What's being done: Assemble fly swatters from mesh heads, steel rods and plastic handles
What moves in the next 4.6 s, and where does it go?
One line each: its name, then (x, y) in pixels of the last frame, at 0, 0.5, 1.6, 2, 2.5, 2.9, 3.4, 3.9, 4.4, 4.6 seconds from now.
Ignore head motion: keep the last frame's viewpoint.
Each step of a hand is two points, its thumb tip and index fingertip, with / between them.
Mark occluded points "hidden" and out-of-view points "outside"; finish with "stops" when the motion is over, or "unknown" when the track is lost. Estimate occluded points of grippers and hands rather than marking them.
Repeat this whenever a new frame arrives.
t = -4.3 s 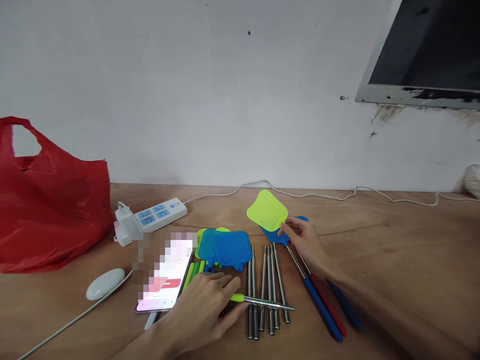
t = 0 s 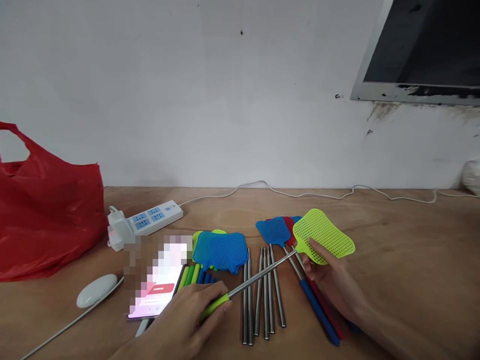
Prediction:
lime green mesh swatter head: (323, 237) (307, 248) (274, 221) (272, 230) stops
steel rod with lime green handle: (234, 292) (240, 290) (296, 287) (297, 289) stops
telescopic steel rod: (245, 302) (245, 302) (245, 302) (245, 302) (244, 292) (241, 294) (259, 287) (285, 276) (281, 274) (279, 259)
blue plastic handle: (213, 283) (213, 283) hidden hidden hidden hidden hidden (205, 328) (216, 318) (229, 297)
left hand: (230, 302)/(224, 317) (240, 299)/(233, 318) (241, 299)/(245, 313) (240, 303)/(251, 305) (239, 314)/(246, 317) (234, 316)/(233, 322) (246, 312)/(239, 323) (221, 274)/(209, 293) (225, 293)/(210, 310) (232, 295)/(220, 312)
right hand: (307, 239)/(305, 249) (287, 260)/(288, 270) (279, 246)/(283, 249) (286, 254)/(284, 244) (285, 256)/(279, 251) (284, 257)/(277, 255) (275, 264)/(270, 277) (294, 241)/(290, 256) (293, 241)/(289, 254) (296, 240)/(292, 250)

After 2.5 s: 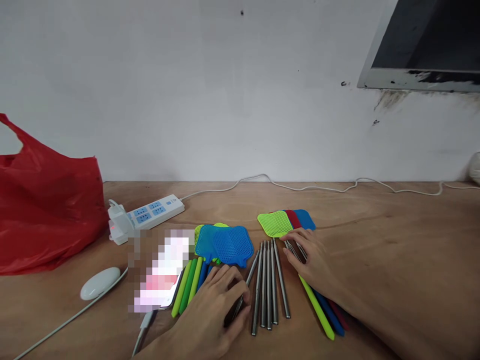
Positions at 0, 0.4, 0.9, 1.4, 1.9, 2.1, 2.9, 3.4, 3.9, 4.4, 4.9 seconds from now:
telescopic steel rod: (247, 284) (245, 286) (263, 279) (290, 268) (286, 266) (283, 251) (283, 254) (269, 273) (299, 259) (302, 262) (311, 262)
blue plastic handle: hidden hidden hidden (209, 319) (219, 309) (231, 289) (235, 287) (235, 298) (297, 310) (310, 317) (341, 317)
blue mesh swatter head: (233, 245) (233, 245) (233, 245) (233, 245) (233, 245) (233, 245) (233, 245) (233, 245) (235, 246) (234, 272) (236, 266)
left hand: (242, 305)/(249, 308) (237, 307)/(236, 313) (249, 304)/(243, 314) (223, 267)/(212, 285) (227, 285)/(213, 302) (235, 287)/(223, 303) (240, 287)/(234, 293) (247, 298)/(239, 304) (239, 281)/(243, 260) (239, 295)/(237, 251) (232, 288)/(234, 249)
right hand: (288, 248)/(281, 243) (287, 249)/(280, 247) (278, 256)/(273, 269) (298, 233)/(293, 248) (297, 233)/(292, 246) (300, 232)/(295, 243) (303, 235)/(297, 245) (282, 262)/(273, 266) (295, 236)/(291, 252) (294, 235)/(295, 253) (296, 235)/(298, 258)

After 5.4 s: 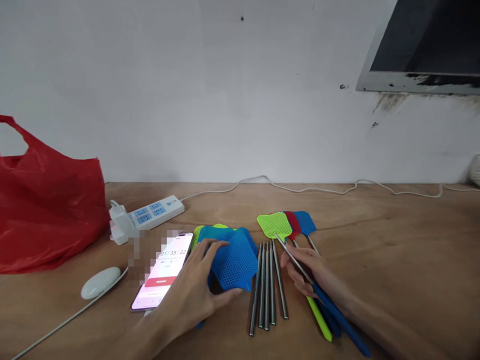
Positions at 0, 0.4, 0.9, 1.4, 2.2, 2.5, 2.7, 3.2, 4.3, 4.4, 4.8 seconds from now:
telescopic steel rod: (302, 271) (296, 291) (295, 303) (295, 300) (297, 297) (297, 299) (295, 297) (295, 300) (299, 267) (285, 261) (274, 268)
blue plastic handle: (341, 319) (355, 329) (353, 335) (353, 334) (352, 334) (351, 334) (350, 335) (349, 340) (298, 319) (260, 301) (251, 295)
blue mesh swatter head: (235, 264) (231, 260) (232, 259) (232, 256) (231, 253) (230, 254) (233, 256) (234, 258) (301, 214) (318, 215) (315, 222)
left hand: (237, 286)/(230, 245) (239, 278)/(225, 239) (241, 278)/(225, 240) (239, 279)/(222, 235) (224, 255)/(218, 230) (224, 256)/(220, 230) (229, 258)/(223, 232) (230, 263)/(222, 234) (235, 264)/(236, 278) (236, 266)/(239, 284) (255, 300)/(252, 311)
right hand: (285, 244)/(282, 267) (275, 273)/(266, 281) (269, 289)/(263, 298) (269, 285)/(263, 293) (270, 280)/(264, 286) (269, 283)/(262, 292) (269, 284)/(260, 287) (268, 285)/(260, 287) (299, 234)/(294, 245) (300, 236)/(293, 244) (293, 246)/(281, 250)

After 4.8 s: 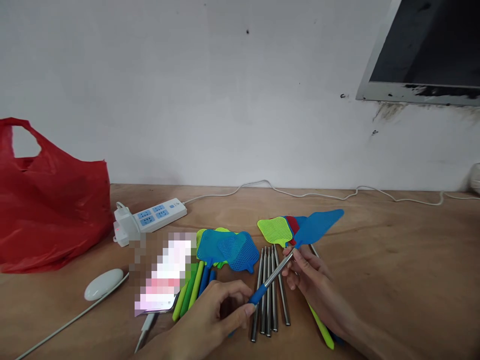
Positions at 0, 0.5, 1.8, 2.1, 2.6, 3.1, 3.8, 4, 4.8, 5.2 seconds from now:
telescopic steel rod: (276, 273) (265, 280) (282, 282) (280, 279) (272, 271) (269, 277) (270, 268) (298, 263) (314, 267) (312, 253)
blue plastic handle: (253, 299) (235, 304) (228, 303) (221, 306) (216, 301) (224, 300) (236, 293) (282, 315) (343, 317) (344, 310)
blue mesh swatter head: (317, 227) (315, 242) (341, 246) (346, 243) (332, 238) (327, 250) (319, 236) (314, 215) (290, 220) (294, 226)
left hand: (258, 305)/(254, 316) (253, 301)/(248, 307) (254, 296)/(237, 320) (249, 297)/(230, 319) (232, 302)/(237, 298) (240, 297)/(234, 313) (252, 290)/(252, 301) (248, 293)/(255, 294) (241, 291)/(246, 304) (241, 292)/(245, 306)
right hand: (296, 251)/(283, 255) (286, 261)/(283, 261) (292, 251)/(316, 279) (298, 245)/(319, 274) (318, 244)/(326, 272) (304, 253)/(312, 283) (287, 249)/(282, 259) (295, 235)/(295, 251) (295, 239)/(306, 252) (296, 243)/(305, 246)

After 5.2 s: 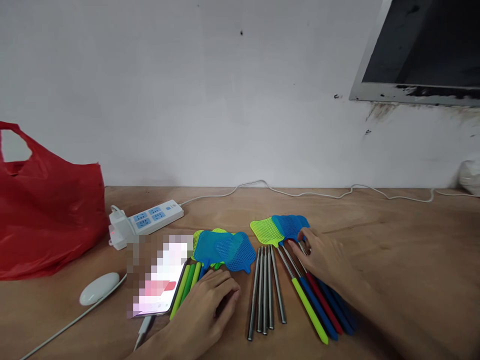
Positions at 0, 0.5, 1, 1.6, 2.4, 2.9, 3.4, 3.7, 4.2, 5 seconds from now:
blue plastic handle: (338, 307) (345, 319) hidden hidden (332, 287) stops
telescopic steel rod: (277, 285) (277, 285) (277, 285) (279, 284) (282, 290) (291, 293) (291, 256) (288, 259) (279, 262) (279, 264)
blue plastic handle: hidden hidden hidden (201, 313) (218, 299) (224, 291) (224, 296) (227, 299) stops
left hand: (238, 292)/(242, 305) (238, 293)/(242, 307) (239, 294)/(243, 307) (218, 263)/(213, 273) (226, 294)/(214, 307) (232, 289)/(230, 294) (231, 294)/(232, 297) (235, 299)/(235, 301) (231, 300)/(237, 297) (235, 301)/(240, 297)
right hand: (292, 242)/(301, 246) (291, 254)/(291, 254) (289, 255)/(286, 260) (278, 275)/(289, 281) (277, 273)/(289, 286) (284, 273)/(292, 283) (290, 245)/(287, 254) (290, 245)/(281, 255) (285, 253)/(277, 257) (287, 250)/(281, 258)

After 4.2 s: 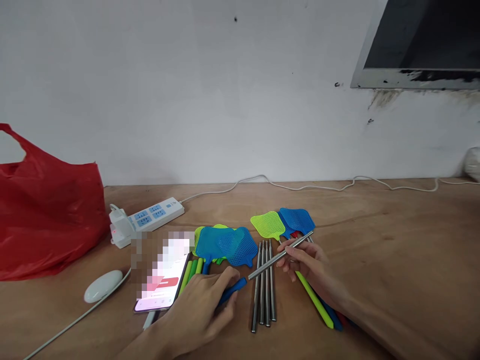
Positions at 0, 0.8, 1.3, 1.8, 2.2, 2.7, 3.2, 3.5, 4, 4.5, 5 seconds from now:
telescopic steel rod: (280, 255) (281, 257) (273, 266) (270, 270) (272, 277) (279, 266) (308, 267) (309, 265) (308, 267) (299, 285) (293, 300)
blue plastic handle: (229, 292) (231, 292) (232, 292) (231, 294) (232, 301) (246, 298) (339, 329) (340, 329) (345, 328) (350, 331) (352, 338)
blue mesh swatter head: (239, 246) (239, 246) (239, 246) (239, 246) (239, 246) (239, 246) (234, 264) (236, 265) (237, 271) (234, 260) (234, 260)
left hand: (233, 294)/(239, 291) (238, 295)/(243, 291) (239, 294)/(244, 288) (240, 296)/(244, 291) (245, 302)/(248, 301) (242, 292)/(246, 288) (235, 287)/(240, 258) (235, 295)/(238, 254) (239, 297)/(235, 248) (236, 277)/(228, 241) (239, 280)/(228, 242)
right hand: (287, 247)/(278, 251) (289, 243)/(282, 252) (281, 258)/(276, 260) (287, 254)/(276, 264) (283, 266)/(271, 275) (288, 251)/(278, 265) (294, 239)/(300, 267) (294, 238)/(302, 266) (292, 239)/(296, 268) (280, 267)/(267, 281) (272, 298)/(257, 310)

